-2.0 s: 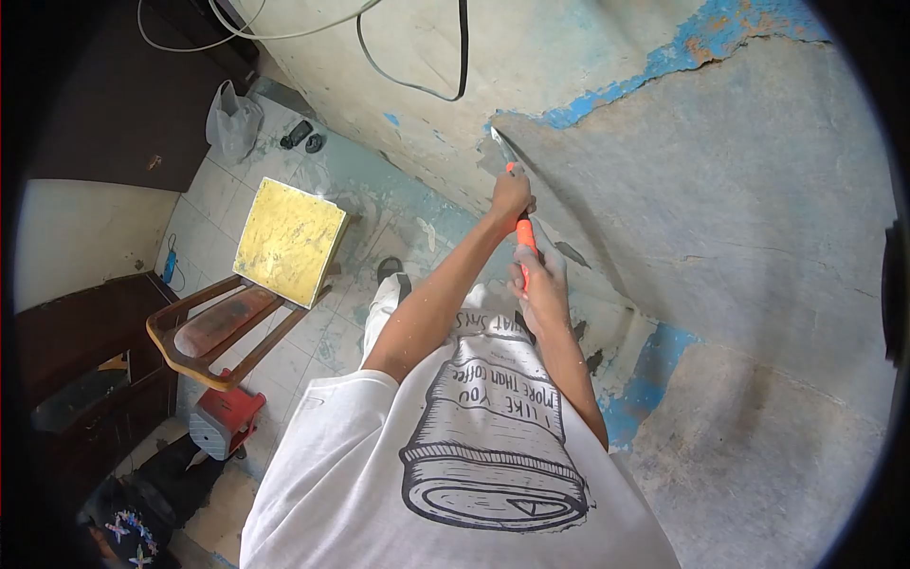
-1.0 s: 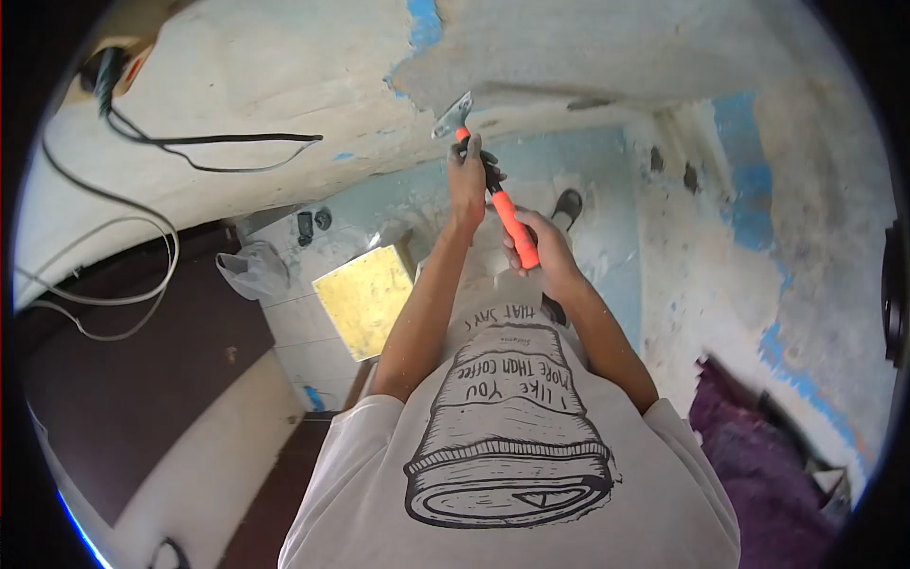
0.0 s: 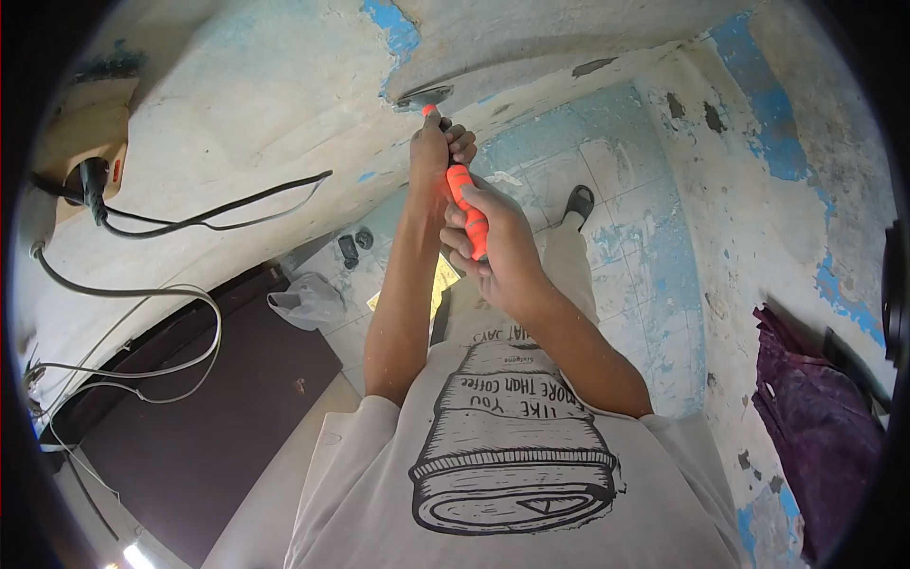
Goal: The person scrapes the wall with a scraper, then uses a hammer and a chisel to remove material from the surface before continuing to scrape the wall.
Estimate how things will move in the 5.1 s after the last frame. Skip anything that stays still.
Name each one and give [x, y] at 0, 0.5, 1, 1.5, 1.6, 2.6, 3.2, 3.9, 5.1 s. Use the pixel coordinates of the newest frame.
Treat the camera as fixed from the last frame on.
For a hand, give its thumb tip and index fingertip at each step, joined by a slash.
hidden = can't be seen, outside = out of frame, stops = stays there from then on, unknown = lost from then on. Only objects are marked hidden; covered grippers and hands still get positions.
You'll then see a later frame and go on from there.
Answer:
orange and black handled scraper: [451, 158] [446, 152] [448, 157] [448, 156] [445, 159] [444, 157] [443, 162] [443, 161] [472, 138]
right hand: [467, 185]/[459, 191] [444, 175]/[441, 177] [458, 187]/[451, 187] [450, 183]/[446, 181] [446, 188]/[443, 188] [448, 184]/[446, 185] [444, 192]/[440, 188] [443, 193]/[436, 185] [491, 191]/[492, 156]

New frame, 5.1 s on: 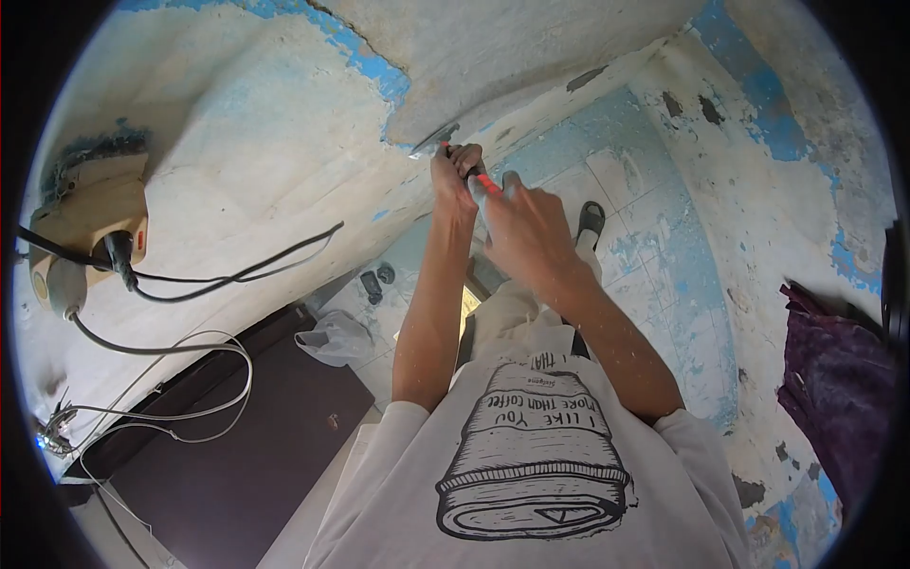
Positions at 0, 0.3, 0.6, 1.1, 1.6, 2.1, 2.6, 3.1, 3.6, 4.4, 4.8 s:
orange and black handled scraper: [473, 174] [473, 177] [474, 180] [498, 211] [480, 185] [481, 179] [483, 182] stops
left hand: [446, 136]/[446, 156] [447, 139]/[447, 157] [453, 138]/[453, 156] [482, 182]/[492, 185] [462, 154]/[471, 163] [469, 150]/[471, 161] [465, 152]/[472, 165] [471, 148]/[479, 162] [467, 154]/[474, 166] stops
right hand: [497, 225]/[493, 191] [492, 227]/[492, 193] [490, 231]/[486, 188] [527, 248]/[523, 221] [501, 199]/[486, 207] [492, 193]/[482, 195] [497, 194]/[488, 202] [510, 194]/[500, 202] [499, 193]/[485, 195] [498, 199]/[486, 203] [498, 198]/[488, 202]

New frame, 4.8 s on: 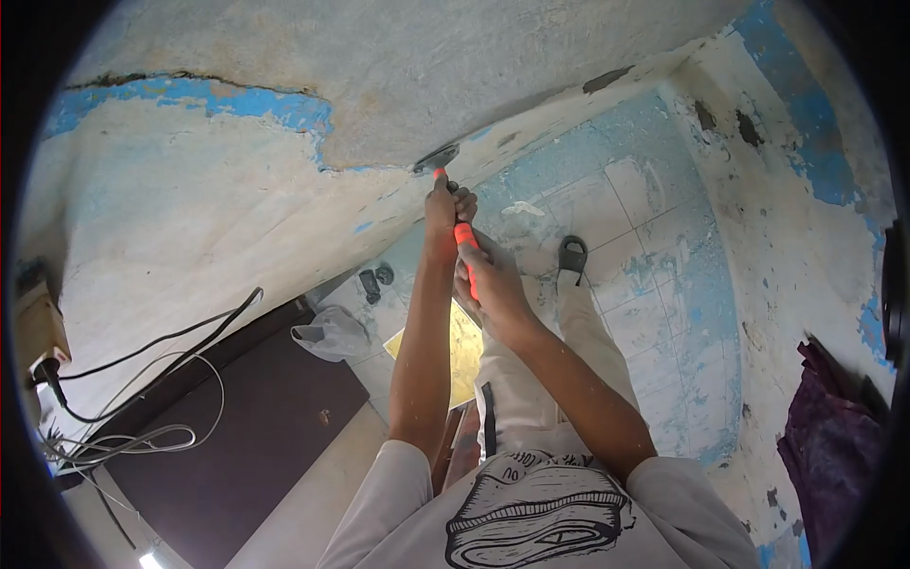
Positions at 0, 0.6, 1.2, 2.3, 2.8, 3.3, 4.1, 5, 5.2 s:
orange and black handled scraper: [459, 220] [462, 218] [455, 225] [450, 235] [449, 238] [467, 232] [461, 229] [456, 233] [452, 237]
right hand: [463, 244]/[453, 247] [468, 244]/[459, 246] [460, 252]/[451, 253] [451, 268]/[443, 260] [449, 276]/[442, 257] [474, 264]/[466, 246] [461, 255]/[455, 236] [450, 258]/[450, 238] [450, 265]/[447, 249]

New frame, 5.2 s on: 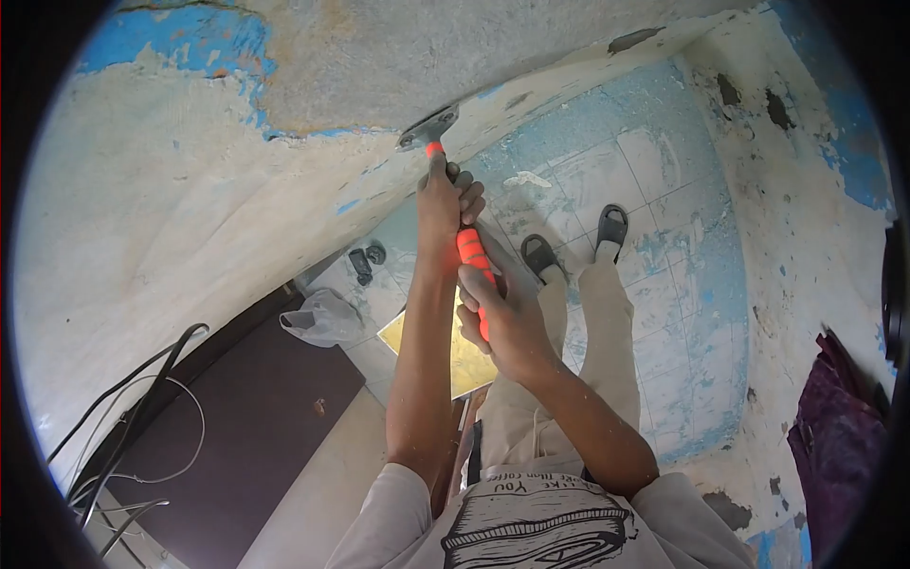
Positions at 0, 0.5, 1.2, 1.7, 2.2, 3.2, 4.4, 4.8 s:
orange and black handled scraper: [462, 223] [463, 214] [470, 227] [462, 209] [462, 215] [466, 218] [500, 194] [487, 192]
left hand: [440, 150]/[453, 172] [444, 150]/[454, 171] [448, 153]/[462, 175] [444, 150]/[455, 169] [446, 154]/[456, 173] [445, 150]/[457, 173] [454, 143]/[472, 156] [442, 144]/[458, 158]
right hand: [465, 269]/[458, 242] [467, 259]/[458, 236] [476, 272]/[469, 235] [466, 251]/[456, 223] [469, 259]/[460, 239] [470, 267]/[467, 235] [535, 255]/[535, 207] [525, 251]/[518, 205]

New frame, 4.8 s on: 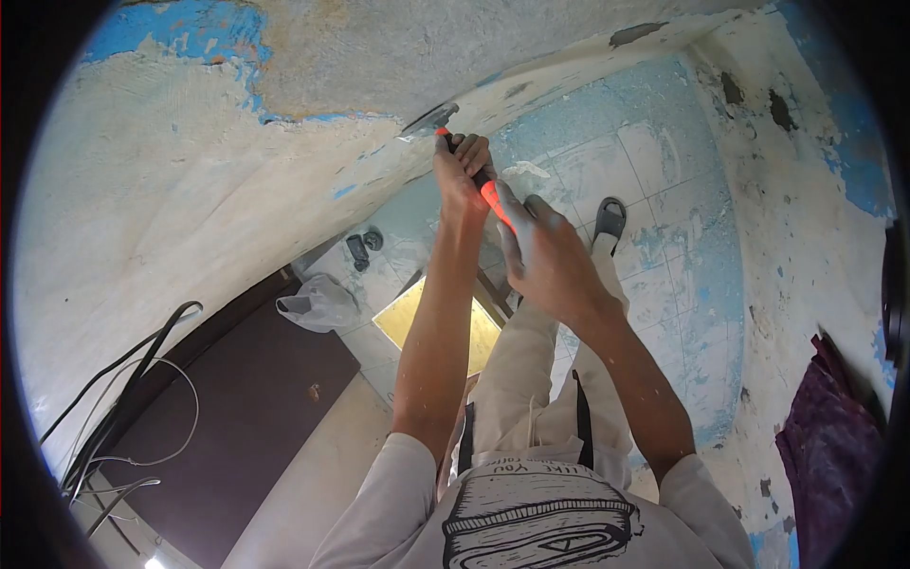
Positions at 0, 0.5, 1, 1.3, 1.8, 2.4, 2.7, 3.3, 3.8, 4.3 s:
orange and black handled scraper: [481, 178] [487, 180] [474, 190] [470, 184] [468, 186] [462, 189] [460, 197] [495, 215] [447, 198] [439, 206]
left hand: [438, 130]/[454, 145] [447, 125]/[456, 140] [444, 132]/[453, 147] [441, 129]/[448, 144] [429, 129]/[445, 145] [430, 134]/[438, 151] [429, 135]/[441, 151] [475, 161]/[486, 170] [437, 140]/[441, 156] [431, 149]/[437, 162]
right hand: [516, 237]/[510, 191] [519, 241]/[514, 190] [501, 266]/[503, 195] [497, 259]/[498, 189] [496, 262]/[495, 193] [486, 272]/[486, 201] [487, 277]/[484, 213] [525, 258]/[509, 251] [453, 220]/[440, 232] [445, 237]/[435, 245]

